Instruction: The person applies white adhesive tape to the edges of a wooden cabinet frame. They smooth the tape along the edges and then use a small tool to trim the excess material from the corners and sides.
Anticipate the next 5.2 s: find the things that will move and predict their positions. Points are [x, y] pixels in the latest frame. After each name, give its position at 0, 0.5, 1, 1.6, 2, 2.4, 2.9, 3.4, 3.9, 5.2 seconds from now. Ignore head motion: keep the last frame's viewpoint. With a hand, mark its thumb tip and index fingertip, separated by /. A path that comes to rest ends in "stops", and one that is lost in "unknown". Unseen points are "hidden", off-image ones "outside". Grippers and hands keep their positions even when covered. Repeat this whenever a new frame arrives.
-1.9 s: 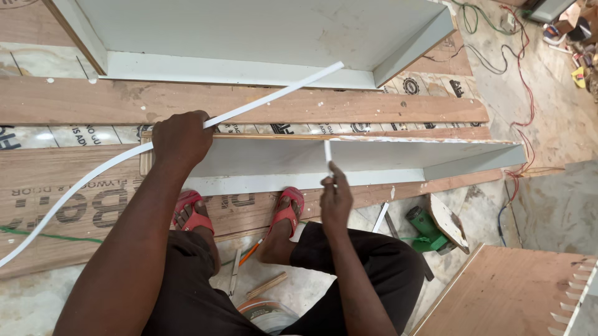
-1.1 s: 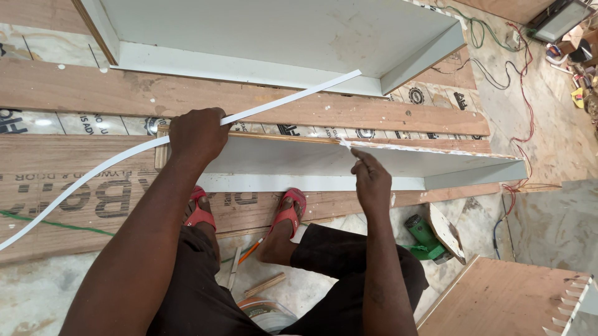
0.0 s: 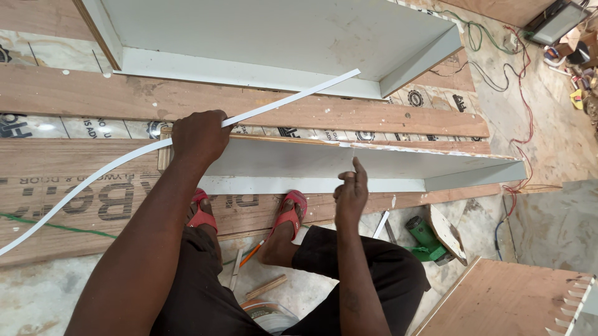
short white glue spreader strip: [354, 156] [352, 151] [353, 152] [363, 143] [329, 156] [334, 156] [345, 148] [328, 153] [337, 151] [321, 143]
left hand: [231, 127]/[221, 132] [231, 126]/[224, 128] [231, 127]/[224, 129] [231, 125]/[223, 128] [231, 124]/[225, 126] [235, 123]/[227, 128] [237, 121]/[228, 123] [236, 119]/[227, 119] [237, 119]/[228, 122] [243, 118]/[236, 122]
right hand: [349, 175]/[355, 159] [344, 169]/[354, 153] [352, 177]/[354, 160] [359, 166]/[365, 150] [324, 169]/[332, 153] [329, 179]/[335, 162] [347, 173]/[347, 152] [320, 178]/[328, 158] [340, 171]/[339, 155] [312, 170]/[321, 151]

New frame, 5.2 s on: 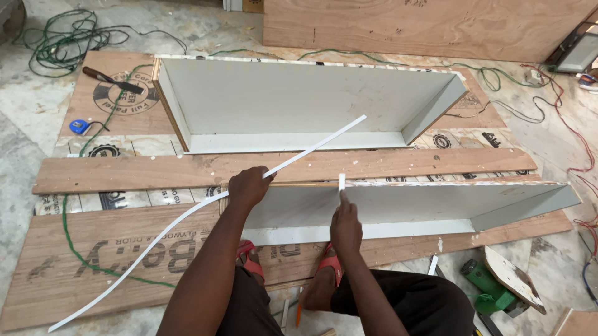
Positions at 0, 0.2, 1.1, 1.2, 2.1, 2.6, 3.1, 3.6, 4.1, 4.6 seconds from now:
short white glue spreader strip: [342, 186] [337, 197] [361, 177] [356, 179] [336, 182] [339, 196] [347, 182] [334, 188] [334, 192] [357, 181]
right hand: [338, 210]/[343, 192] [339, 221]/[341, 204] [366, 193]/[365, 180] [361, 201]/[361, 186] [337, 205]/[339, 188] [344, 221]/[345, 204] [355, 190]/[351, 184] [336, 209]/[337, 196] [339, 213]/[339, 196] [366, 193]/[368, 193]

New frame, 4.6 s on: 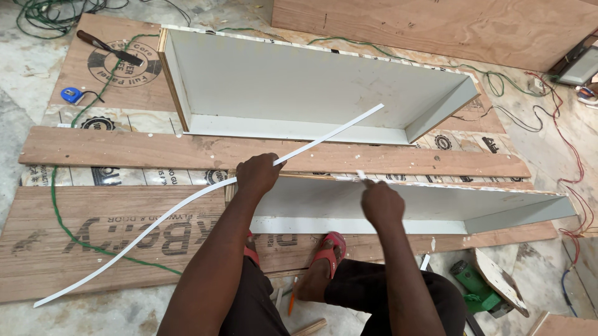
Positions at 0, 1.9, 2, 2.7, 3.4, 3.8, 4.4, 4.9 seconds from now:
long white edge banding strip: [222, 184] [59, 200] [103, 221] [101, 241] [52, 224] [187, 156] [233, 148] [212, 156]
short white glue spreader strip: [363, 177] [388, 215] [375, 212] [370, 200] [368, 205] [309, 198] [275, 186] [273, 188]
left hand: [284, 163]/[275, 168] [72, 244]/[63, 234] [95, 242]/[87, 230] [103, 249]/[97, 244] [64, 226]/[55, 228] [192, 156]/[185, 163] [238, 148]/[235, 164] [218, 154]/[216, 169]
right hand: [371, 190]/[372, 190] [392, 216]/[391, 214] [380, 211]/[379, 212] [375, 200]/[373, 200] [381, 218]/[373, 208] [310, 218]/[313, 202] [275, 209]/[276, 193] [273, 212]/[272, 194]

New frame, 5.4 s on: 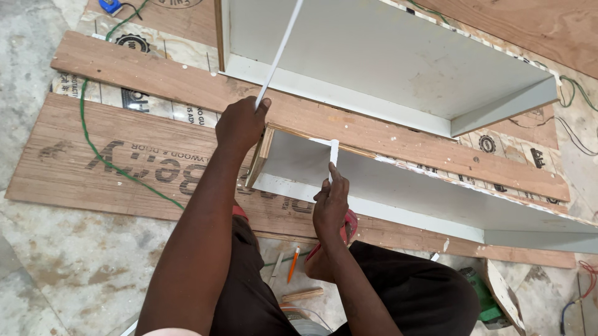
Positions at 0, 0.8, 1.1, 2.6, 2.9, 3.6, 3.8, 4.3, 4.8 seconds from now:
long white edge banding strip: [259, 101] [263, 103] [281, 104] [284, 109] stops
short white glue spreader strip: [334, 158] [378, 174] [384, 173] [331, 143] [345, 148] [361, 153] [372, 157] [357, 151] [372, 153]
left hand: [267, 99]/[261, 113] [272, 102]/[262, 116] [286, 106]/[273, 116] [289, 111]/[277, 123] stops
right hand: [326, 181]/[330, 163] [375, 196]/[377, 181] [385, 193]/[386, 179] [337, 162]/[335, 151] [350, 163]/[349, 153] [363, 172]/[363, 159] [372, 176]/[373, 164] [358, 169]/[359, 157] [369, 172]/[372, 160]

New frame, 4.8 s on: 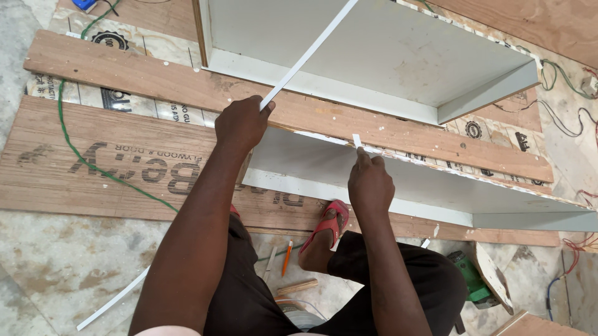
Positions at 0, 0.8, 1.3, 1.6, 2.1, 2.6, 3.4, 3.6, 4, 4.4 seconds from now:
short white glue spreader strip: [358, 144] [356, 150] [367, 153] [363, 142] [328, 143] [359, 138] [338, 150] [353, 147] [345, 147] [352, 159]
right hand: [355, 163]/[358, 151] [360, 168]/[360, 157] [372, 168]/[372, 160] [361, 168]/[364, 153] [333, 170]/[332, 150] [356, 166]/[361, 148] [340, 175]/[343, 158] [350, 170]/[352, 154] [351, 173]/[351, 157] [352, 183]/[358, 166]

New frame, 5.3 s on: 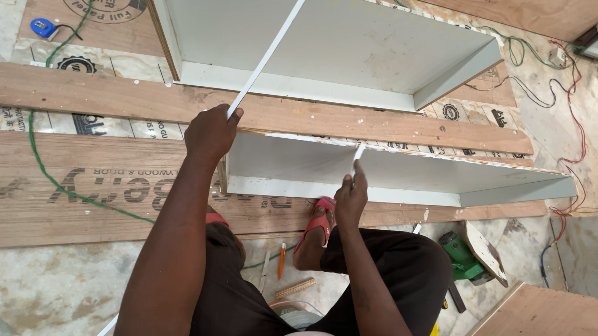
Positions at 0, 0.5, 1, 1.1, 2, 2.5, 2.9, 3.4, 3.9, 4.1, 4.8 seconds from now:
long white edge banding strip: [232, 109] [232, 109] [215, 106] [214, 105] [211, 106] [206, 105] [204, 105] stops
short white glue spreader strip: [358, 156] [346, 151] [367, 150] [361, 151] [303, 143] [257, 143] [232, 138] [228, 132] [241, 122] [246, 129] [261, 136]
left hand: [240, 109]/[230, 122] [239, 109]/[229, 122] [224, 110]/[213, 127] [225, 108]/[214, 128] [219, 104]/[214, 121] [215, 102]/[215, 123] [210, 103]/[215, 123] stops
right hand: [349, 175]/[356, 160] [356, 174]/[355, 158] [366, 172]/[366, 156] [360, 173]/[360, 157] [300, 162]/[304, 147] [265, 161]/[263, 146] [248, 154]/[242, 141] [244, 151]/[237, 138] [262, 142]/[256, 127] [260, 151]/[254, 135] [267, 159]/[266, 140]

